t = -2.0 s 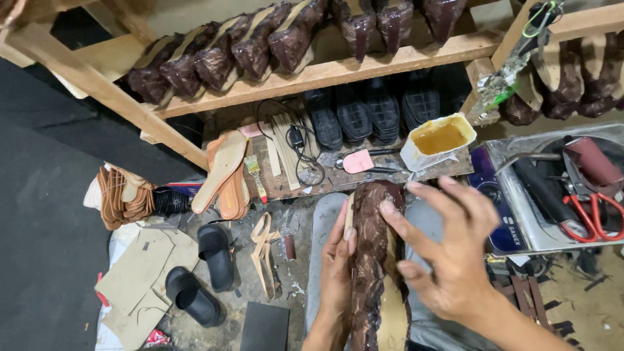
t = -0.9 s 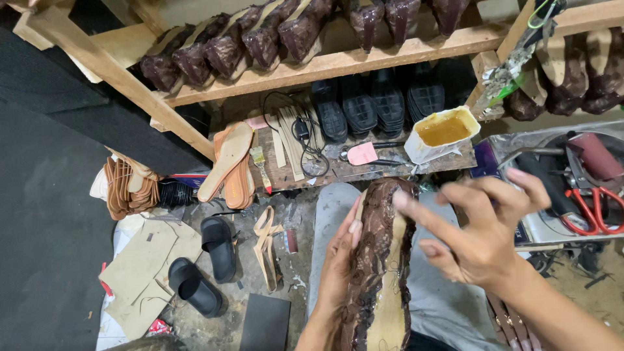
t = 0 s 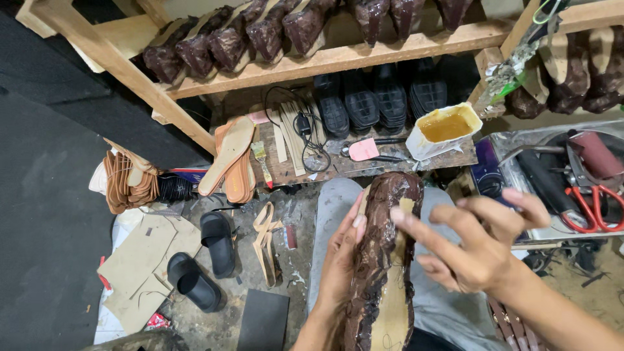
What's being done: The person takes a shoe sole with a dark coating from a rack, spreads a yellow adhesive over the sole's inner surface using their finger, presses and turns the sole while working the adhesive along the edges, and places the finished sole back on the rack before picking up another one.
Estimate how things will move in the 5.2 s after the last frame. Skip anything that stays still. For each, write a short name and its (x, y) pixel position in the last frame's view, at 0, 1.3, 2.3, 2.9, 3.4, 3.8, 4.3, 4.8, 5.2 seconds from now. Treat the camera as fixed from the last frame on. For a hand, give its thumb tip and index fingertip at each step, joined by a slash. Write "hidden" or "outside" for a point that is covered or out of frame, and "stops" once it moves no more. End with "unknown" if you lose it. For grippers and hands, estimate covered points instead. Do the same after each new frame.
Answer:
dark brown shoe form with tan sole: (384, 265) (377, 257) (382, 241) (386, 257) stops
left hand: (360, 220)/(370, 191) (351, 213)/(372, 204) (354, 212)/(363, 187) (361, 230)/(366, 198) (363, 232)/(367, 201) (358, 229)/(366, 198) (359, 227)/(365, 195) (358, 228)/(367, 196) (366, 232)/(371, 200)
right hand: (415, 262)/(399, 218) (417, 239)/(396, 215) (424, 211)/(408, 169) (427, 236)/(409, 198) (427, 238)/(410, 205) (419, 258)/(403, 226) (410, 278)/(395, 247) (409, 313)/(385, 277) (430, 253)/(409, 223)

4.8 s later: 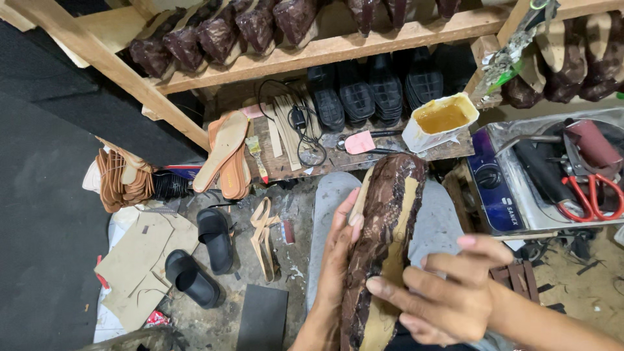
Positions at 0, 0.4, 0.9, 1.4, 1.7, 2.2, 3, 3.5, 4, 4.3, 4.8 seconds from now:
dark brown shoe form with tan sole: (383, 253) (384, 255) (386, 257) (384, 256) (385, 256) (383, 255) (371, 250) (357, 247) (359, 246) (359, 242) (376, 243)
left hand: (353, 222)/(362, 189) (361, 226)/(366, 193) (359, 228)/(363, 195) (360, 227)/(362, 194) (361, 228)/(365, 195) (360, 230)/(367, 197) (336, 224)/(361, 196) (349, 223)/(383, 215) (356, 229)/(387, 207) (362, 219)/(396, 209) (354, 199)/(406, 200)
right hand: (405, 306)/(381, 271) (427, 246)/(405, 216) (427, 237)/(410, 207) (427, 237)/(411, 207) (433, 219)/(415, 188) (430, 221)/(414, 189) (437, 241)/(416, 209) (516, 277)/(498, 221) (521, 248)/(494, 205) (518, 223)/(485, 193) (512, 219)/(483, 191)

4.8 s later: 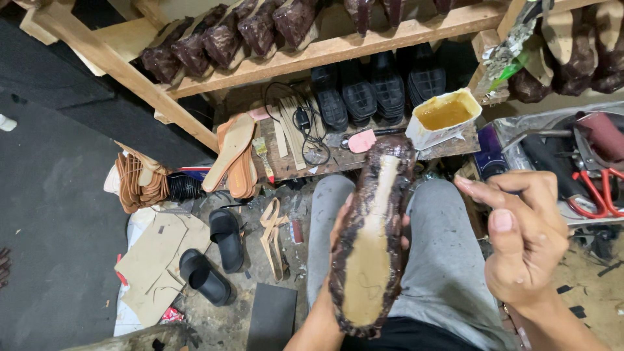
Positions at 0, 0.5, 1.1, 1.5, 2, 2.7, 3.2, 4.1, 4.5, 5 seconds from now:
dark brown shoe form with tan sole: (371, 236) (388, 244) (375, 229) (364, 223) (370, 219) (385, 234) (380, 232) (364, 229) (363, 222) (365, 218)
left hand: (350, 193)/(401, 194) (361, 210)/(369, 179) (348, 196)/(355, 181) (334, 201)/(365, 188) (339, 206)/(346, 178) (352, 216)/(359, 182) (348, 219)/(352, 186) (335, 208)/(360, 191) (334, 203)/(357, 186) (336, 201)/(367, 190)
right hand: (498, 208)/(472, 182) (456, 204)/(445, 174) (442, 181)/(436, 153) (438, 130)/(449, 105) (451, 120)/(441, 130) (440, 236)/(399, 191) (402, 289)/(377, 243) (445, 126)/(451, 112) (430, 126)/(441, 134) (410, 267)/(373, 238)

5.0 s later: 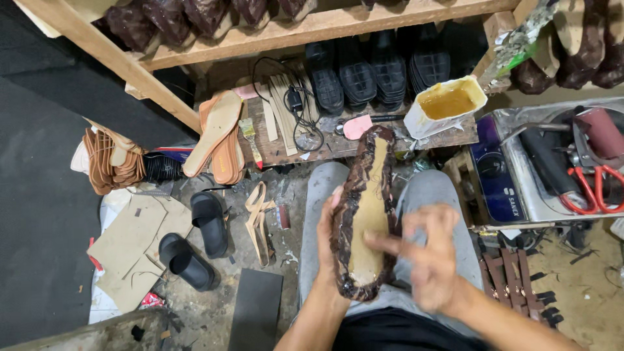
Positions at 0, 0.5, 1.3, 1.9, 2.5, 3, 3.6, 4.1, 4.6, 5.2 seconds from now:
dark brown shoe form with tan sole: (365, 213) (364, 215) (385, 239) (386, 242) (383, 245) (368, 228) (374, 216) (389, 218) (404, 195) (432, 187)
left hand: (334, 194)/(367, 183) (333, 198)/(362, 180) (354, 229)/(368, 177) (356, 243)/(359, 179) (348, 240)/(363, 180) (338, 206)/(390, 198) (374, 202)/(408, 197) (359, 199)/(409, 197) (378, 212)/(362, 190) (391, 221)/(377, 193)
right hand: (417, 273)/(374, 236) (389, 310)/(360, 267) (440, 214)/(424, 176) (434, 222)/(419, 188) (456, 199)/(433, 165) (483, 254)/(453, 212) (513, 211)/(525, 173) (499, 214)/(514, 175) (470, 241)/(490, 182) (502, 205)/(502, 175)

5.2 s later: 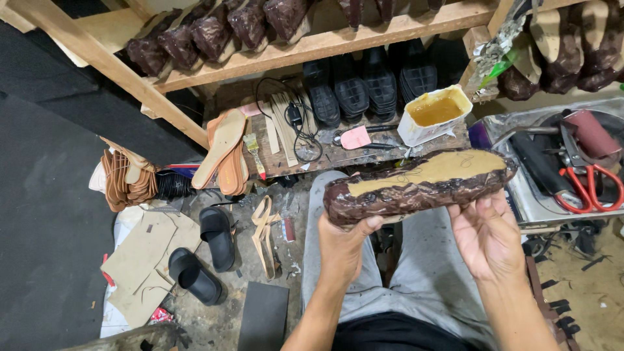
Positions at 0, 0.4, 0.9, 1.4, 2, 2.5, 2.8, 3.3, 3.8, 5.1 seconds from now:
dark brown shoe form with tan sole: (419, 185) (404, 182) (395, 183) (392, 188) (355, 214) (346, 219) (351, 210) (422, 213) (458, 204) (617, 119)
left hand: (382, 218)/(368, 193) (392, 217)/(365, 176) (382, 216)/(367, 181) (374, 224)/(370, 192) (343, 246)/(331, 214) (334, 258)/(322, 223) (332, 252)/(327, 232) (342, 283)/(373, 228) (411, 253)/(416, 203) (421, 212)/(404, 169)
right hand: (485, 199)/(484, 172) (483, 189)/(496, 164) (439, 252)/(407, 220) (434, 247)/(400, 224) (442, 191)/(426, 169) (403, 215)/(372, 202) (433, 188)/(462, 147) (474, 207)/(453, 167) (501, 191)/(492, 149) (587, 201)/(617, 169)

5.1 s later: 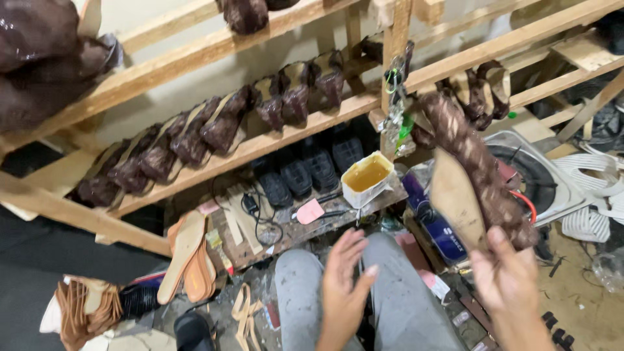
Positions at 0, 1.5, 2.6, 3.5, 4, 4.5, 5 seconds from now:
dark brown shoe form with tan sole: (473, 175) (428, 43) stops
dark brown shoe form with tan sole: (244, 14) (244, 14) (244, 14) (244, 14) (244, 14) outside (282, 192)
left hand: (373, 274)/(349, 238) (194, 220)/(172, 218) (380, 275)/(393, 250) (383, 296)/(375, 262) (297, 209)/(287, 174) outside (223, 224)/(255, 200)
right hand: (491, 233)/(503, 201) (415, 67)/(472, 23) (396, 218)/(420, 176) (349, 290)/(360, 219) (356, 291)/(373, 234) (383, 271)/(388, 232) (434, 257)/(480, 208)

